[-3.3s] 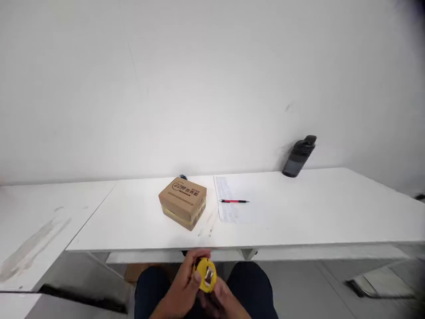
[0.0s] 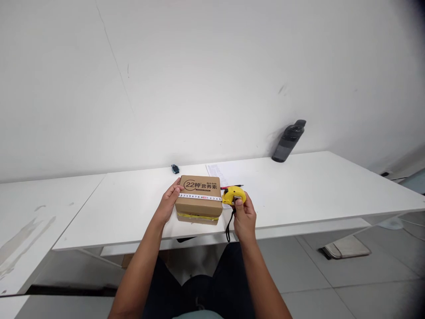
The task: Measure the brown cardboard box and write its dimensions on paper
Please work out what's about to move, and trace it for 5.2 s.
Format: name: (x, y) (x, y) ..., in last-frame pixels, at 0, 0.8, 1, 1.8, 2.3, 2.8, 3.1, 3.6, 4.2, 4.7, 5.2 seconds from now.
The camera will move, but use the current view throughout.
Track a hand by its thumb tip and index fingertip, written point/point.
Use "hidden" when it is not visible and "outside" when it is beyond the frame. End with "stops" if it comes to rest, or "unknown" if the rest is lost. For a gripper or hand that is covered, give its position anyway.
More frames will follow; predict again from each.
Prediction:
yellow tape measure: (234, 196) (235, 201) (236, 207) (237, 205) (233, 205) (196, 258) (214, 255) (205, 241) (215, 246) stops
brown cardboard box: (199, 198) (198, 201) (198, 203) (199, 201) (197, 199) (197, 198) (197, 198) (186, 194) (177, 191) stops
red and black pen: (230, 187) (230, 187) (230, 187) (230, 187) (230, 187) (230, 187) (230, 187) (226, 189) (215, 200) (232, 206) (232, 192)
white paper with handwriting: (224, 178) (224, 178) (224, 178) (224, 178) (224, 178) (224, 178) (224, 178) (224, 178) (220, 195) (224, 201) (219, 192)
left hand: (180, 188)/(184, 190) (178, 190)/(182, 192) (178, 192)/(182, 193) (178, 191)/(174, 202) (176, 193)/(171, 208) (188, 240)/(210, 248) (226, 262)/(222, 240) (216, 244)/(196, 217) (222, 259)/(212, 221) (220, 252)/(213, 220) (220, 251)/(214, 221)
right hand: (238, 200)/(238, 190) (239, 205)/(238, 195) (240, 210)/(239, 199) (241, 207)/(238, 201) (235, 213)/(237, 201) (200, 269)/(195, 251) (240, 205)/(234, 195) (231, 190)/(229, 189) (221, 202)/(221, 204) (226, 206)/(229, 211) (227, 187)/(222, 197)

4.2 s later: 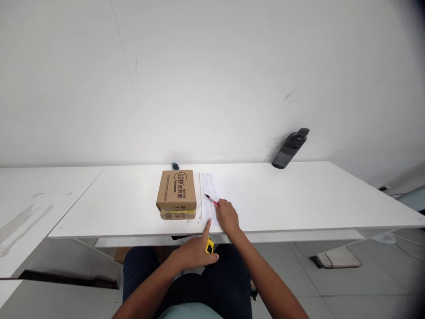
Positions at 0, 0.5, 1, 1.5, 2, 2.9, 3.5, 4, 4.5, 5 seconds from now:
yellow tape measure: (210, 246) (211, 245) (211, 247) (207, 242) (210, 253) (203, 219) (201, 216) stops
red and black pen: (213, 201) (230, 208) (230, 194) (229, 205) stops
left hand: (216, 259)/(209, 221) (214, 252)/(210, 221) (215, 251)/(211, 221) (210, 244)/(202, 217) (215, 255)/(208, 224) (210, 224)/(208, 212) (208, 220)/(206, 212) stops
right hand: (219, 203)/(219, 205) (224, 207)/(227, 213) (227, 189)/(221, 198) (218, 200)/(218, 212) (216, 202)/(217, 214) (218, 200)/(218, 211) (216, 201)/(217, 212) (218, 200)/(219, 212) stops

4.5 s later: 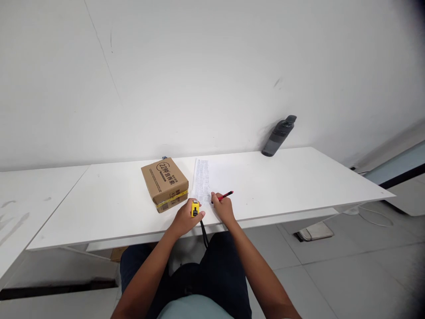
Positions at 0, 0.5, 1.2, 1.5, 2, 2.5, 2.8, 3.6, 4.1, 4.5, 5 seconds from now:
yellow tape measure: (195, 210) (196, 210) (195, 210) (194, 210) (193, 213) (193, 220) (192, 223) (188, 173) (190, 175) (177, 223) (177, 193)
red and black pen: (223, 197) (223, 196) (224, 197) (222, 197) (206, 191) stops
left hand: (203, 213)/(199, 206) (203, 212)/(199, 206) (202, 212)/(199, 206) (202, 212)/(199, 207) (201, 216)/(197, 204) (187, 214)/(194, 204) (179, 217)/(183, 218) (130, 206)/(125, 220) (146, 191)/(140, 205) (159, 151)/(157, 158) (167, 161)/(164, 169)
right hand: (213, 193)/(213, 204) (213, 192)/(213, 204) (212, 192)/(211, 202) (211, 192)/(208, 193) (215, 193)/(216, 183) (191, 244)/(195, 213) (185, 232)/(186, 212) (192, 174)/(194, 164) (193, 177)/(196, 169) (169, 230)/(181, 216) (172, 199)/(178, 185)

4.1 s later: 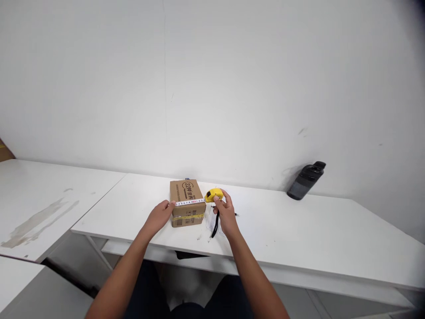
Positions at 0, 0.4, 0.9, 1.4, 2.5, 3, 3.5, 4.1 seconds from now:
yellow tape measure: (214, 195) (196, 237) (199, 210) (213, 225) (219, 231) (204, 266) (209, 315) (187, 249)
brown cardboard box: (187, 202) (187, 202) (187, 202) (187, 202) (184, 219) stops
left hand: (175, 200)/(168, 211) (191, 170)/(187, 175) (194, 180)/(190, 186) (206, 192)/(202, 197) (156, 211)/(159, 207) (189, 254)/(183, 273) (179, 178)/(176, 188) (196, 189)/(192, 197)
right hand: (216, 197)/(219, 191) (189, 240)/(200, 230) (195, 213)/(201, 202) (204, 226)/(210, 212) (212, 230)/(206, 235) (195, 280)/(196, 256) unknown

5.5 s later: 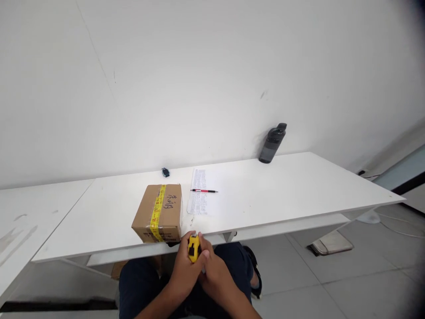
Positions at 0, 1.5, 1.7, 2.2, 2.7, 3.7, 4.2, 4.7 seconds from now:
yellow tape measure: (194, 248) (178, 192) (178, 192) (178, 191) (177, 191) (177, 191) (178, 191) (180, 193)
red and black pen: (204, 191) (203, 180) (205, 185) (201, 187) (202, 186) (203, 185) (203, 186) (198, 189)
white paper with handwriting: (209, 192) (203, 224) (206, 233) stops
left hand: (206, 255)/(196, 235) (182, 191)/(180, 187) (182, 190)/(179, 187) (182, 190)/(180, 187) (182, 190)/(179, 187) (182, 190)/(179, 187) (182, 190)/(180, 187) (185, 193)/(182, 184)
right hand: (203, 264)/(200, 237) (196, 182)/(199, 183) (195, 186)/(197, 188) (193, 190)/(195, 191) (194, 189)/(196, 191) (196, 189)/(198, 190) (197, 189)/(199, 190) (200, 187)/(200, 181)

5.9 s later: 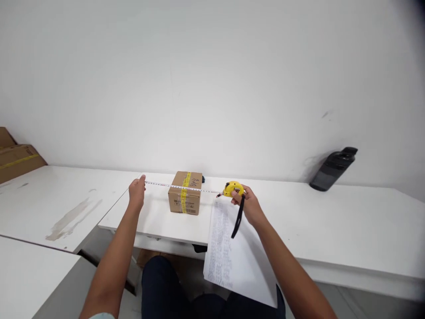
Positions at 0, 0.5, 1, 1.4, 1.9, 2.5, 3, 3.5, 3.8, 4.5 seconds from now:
yellow tape measure: (233, 190) (205, 191) (205, 234) (190, 227) (181, 209) (221, 227) (231, 234) (227, 230) (215, 235) (220, 200)
brown cardboard box: (185, 192) (185, 192) (185, 192) (185, 192) (185, 192) (185, 192) (183, 197) (189, 202) (196, 208) (196, 208)
left hand: (148, 176)/(146, 187) (176, 186)/(168, 193) (180, 168)/(171, 176) (190, 168)/(184, 173) (190, 173)/(184, 179) (217, 205)/(208, 212) (186, 183)/(184, 175) unknown
right hand: (230, 193)/(233, 186) (204, 196)/(206, 186) (199, 236)/(210, 231) (184, 231)/(193, 220) (180, 210)/(180, 196) (215, 232)/(222, 217) (223, 238)/(236, 228) (224, 230)/(228, 220) (210, 242)/(216, 226) (218, 208)/(225, 194)

